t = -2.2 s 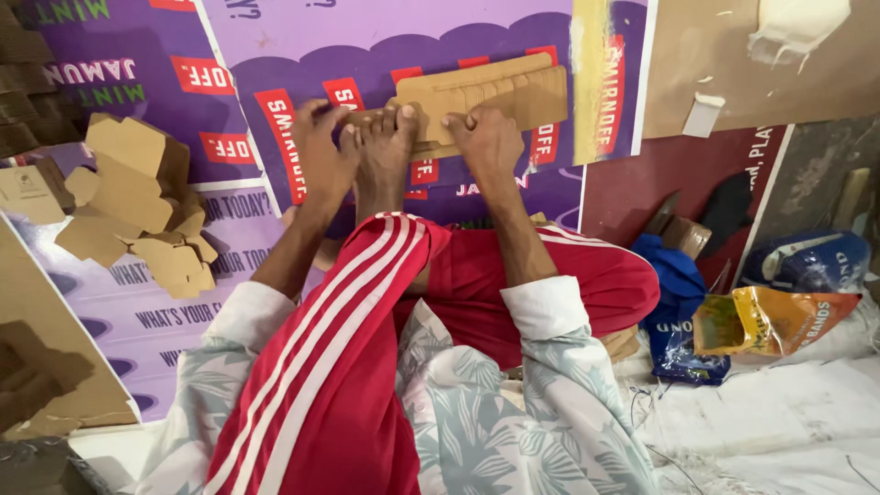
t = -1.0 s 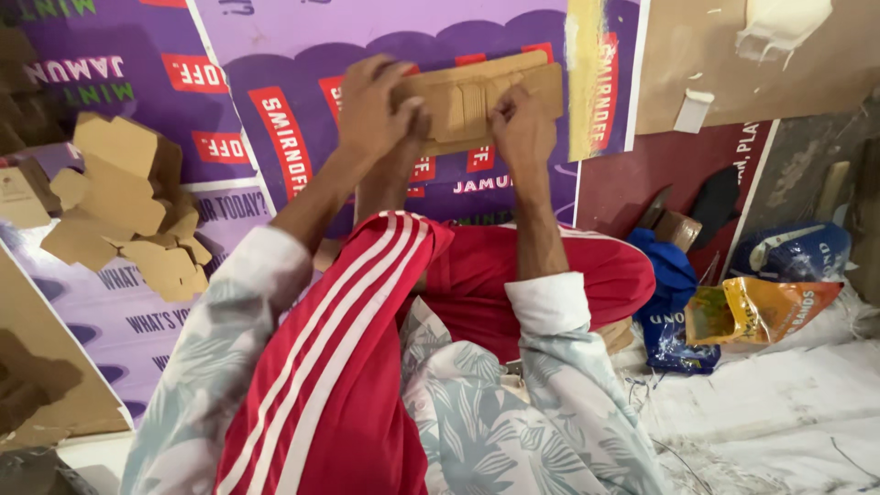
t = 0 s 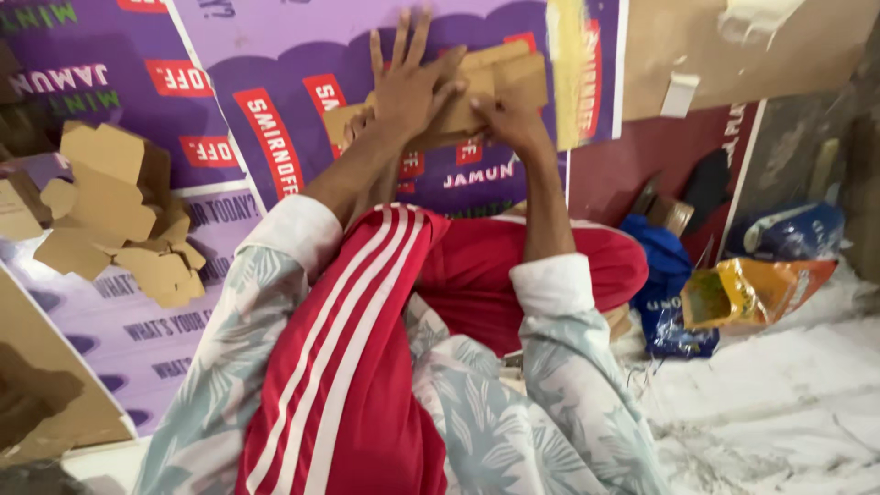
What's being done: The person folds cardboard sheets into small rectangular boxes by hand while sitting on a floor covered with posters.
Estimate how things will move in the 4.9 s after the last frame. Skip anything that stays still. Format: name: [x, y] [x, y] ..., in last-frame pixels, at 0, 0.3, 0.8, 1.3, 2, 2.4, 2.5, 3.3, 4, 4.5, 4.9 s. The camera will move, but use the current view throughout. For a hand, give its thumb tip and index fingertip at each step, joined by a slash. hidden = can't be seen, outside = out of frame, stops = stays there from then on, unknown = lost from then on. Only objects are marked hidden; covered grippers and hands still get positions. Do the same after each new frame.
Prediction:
stack of flat brown cardboard blanks: [472, 94] [469, 95] [458, 86] [457, 83] [457, 80] [460, 84] [466, 77] [461, 60] [460, 57] [470, 66] [485, 49]
small white glue spreader card: [678, 95] [678, 95] [678, 95] [678, 95] [678, 95] [678, 95] hidden hidden hidden [659, 124] [694, 103]
left hand: [457, 84]/[456, 50] [455, 85]/[459, 50] [463, 81]/[462, 33] [471, 102]/[484, 55] [469, 101]/[492, 66] [463, 104]/[487, 60] [419, 123]/[472, 63] [399, 91]/[473, 64] [390, 86]/[471, 62] [408, 76]/[462, 23] [418, 80]/[423, 9]
right hand: [473, 103]/[472, 112] [467, 104]/[469, 113] [478, 96]/[479, 110] [516, 81]/[510, 78] [495, 86]/[496, 93] [488, 93]/[495, 99] [500, 86]/[500, 90] [518, 70]/[512, 81] [521, 64]/[511, 80] [639, 120]/[664, 126] [679, 106]/[701, 111]

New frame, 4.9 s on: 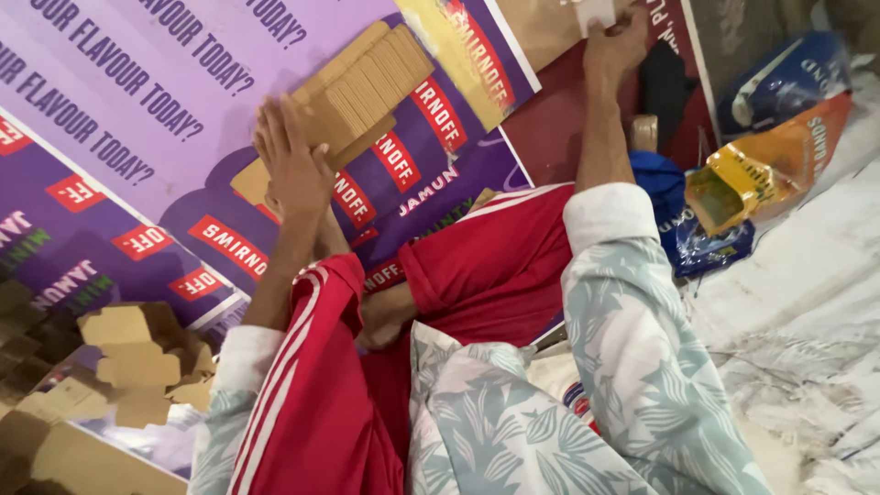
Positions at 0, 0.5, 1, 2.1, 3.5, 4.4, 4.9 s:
small white glue spreader card: [595, 14] hidden hidden hidden outside hidden hidden

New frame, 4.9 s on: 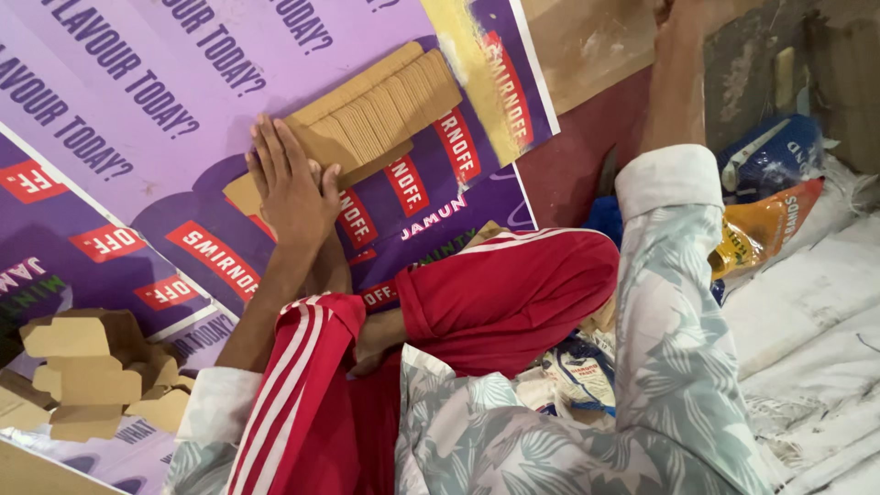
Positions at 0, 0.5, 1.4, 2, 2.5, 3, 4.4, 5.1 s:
stack of flat brown cardboard blanks: [374, 113] [369, 123] [381, 129] [395, 117] [394, 120] stops
small white glue spreader card: hidden [669, 5] [386, 149] [362, 157] [355, 159] [387, 140] [423, 118] [406, 125]
left hand: [336, 167]/[277, 123] [337, 185]/[282, 128] [328, 145]/[300, 118] [382, 99]/[402, 71] [387, 96]/[411, 72] [389, 98]/[409, 72] stops
right hand: outside [668, 7]/[666, 25] [396, 150]/[404, 142] [362, 160]/[377, 158] [353, 157]/[366, 155] [387, 138]/[399, 138] [431, 132]/[441, 122] [406, 125]/[421, 124]

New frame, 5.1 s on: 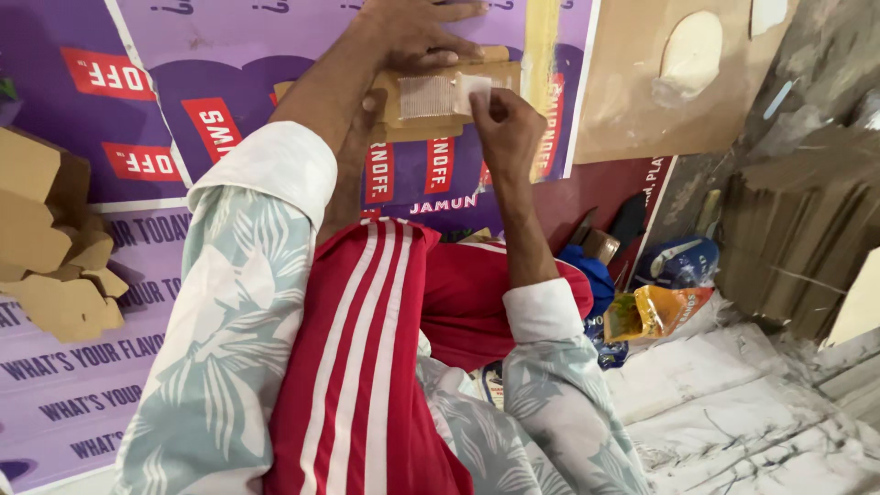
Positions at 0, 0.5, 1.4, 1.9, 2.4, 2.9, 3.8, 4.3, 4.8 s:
small white glue spreader card: [473, 94] [510, 89] [500, 89] [554, 76] [468, 100] [457, 98] [492, 91] [475, 120] [433, 103]
left hand: [455, 62]/[478, 54] [455, 62]/[476, 53] [453, 61]/[472, 49] [449, 65]/[468, 56] [450, 65]/[472, 52] [449, 62]/[472, 48] [447, 60]/[467, 47] [448, 55]/[466, 43] [440, 54]/[458, 44]
right hand: [475, 93]/[484, 100] [517, 87]/[522, 100] [492, 104]/[502, 102] [554, 83]/[561, 88] [475, 114]/[471, 120] [467, 89]/[475, 103] [506, 89]/[510, 99] [478, 135]/[470, 141] [449, 107]/[459, 110]

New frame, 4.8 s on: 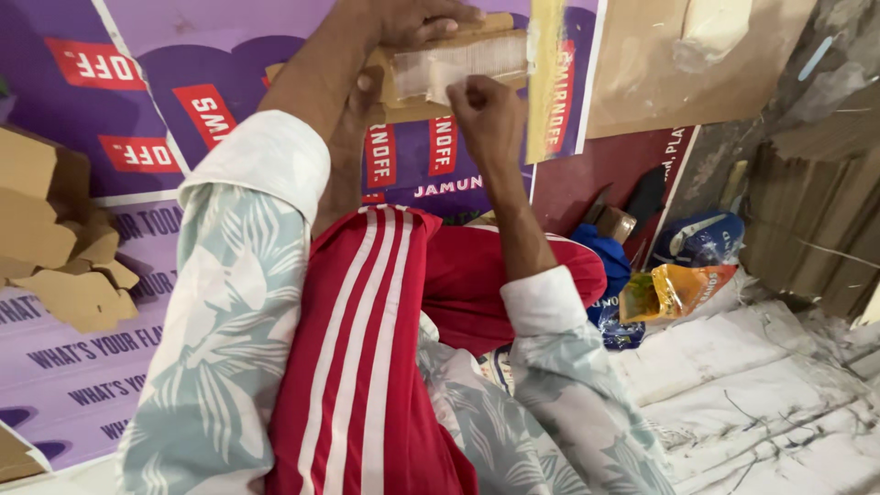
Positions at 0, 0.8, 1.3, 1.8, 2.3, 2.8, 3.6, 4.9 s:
small white glue spreader card: [445, 81] [544, 74] [423, 95] [418, 76] [497, 67] [664, 89] [625, 124] [625, 124]
right hand: [463, 85]/[473, 87] [553, 77]/[557, 93] [440, 113]/[438, 118] [423, 82]/[435, 88] [502, 75]/[511, 91] [657, 112]/[659, 110] [436, 154]/[420, 91] [531, 118]/[508, 61]

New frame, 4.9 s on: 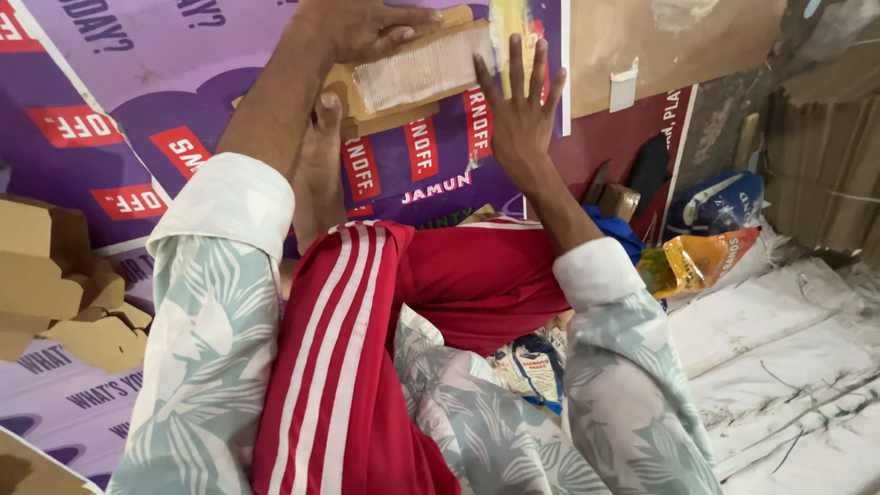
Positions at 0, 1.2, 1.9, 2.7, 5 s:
right hand: [520, 101]/[483, 48] [522, 82]/[477, 29] [418, 122]/[366, 74] [427, 120]/[365, 85] [473, 124]/[443, 66]

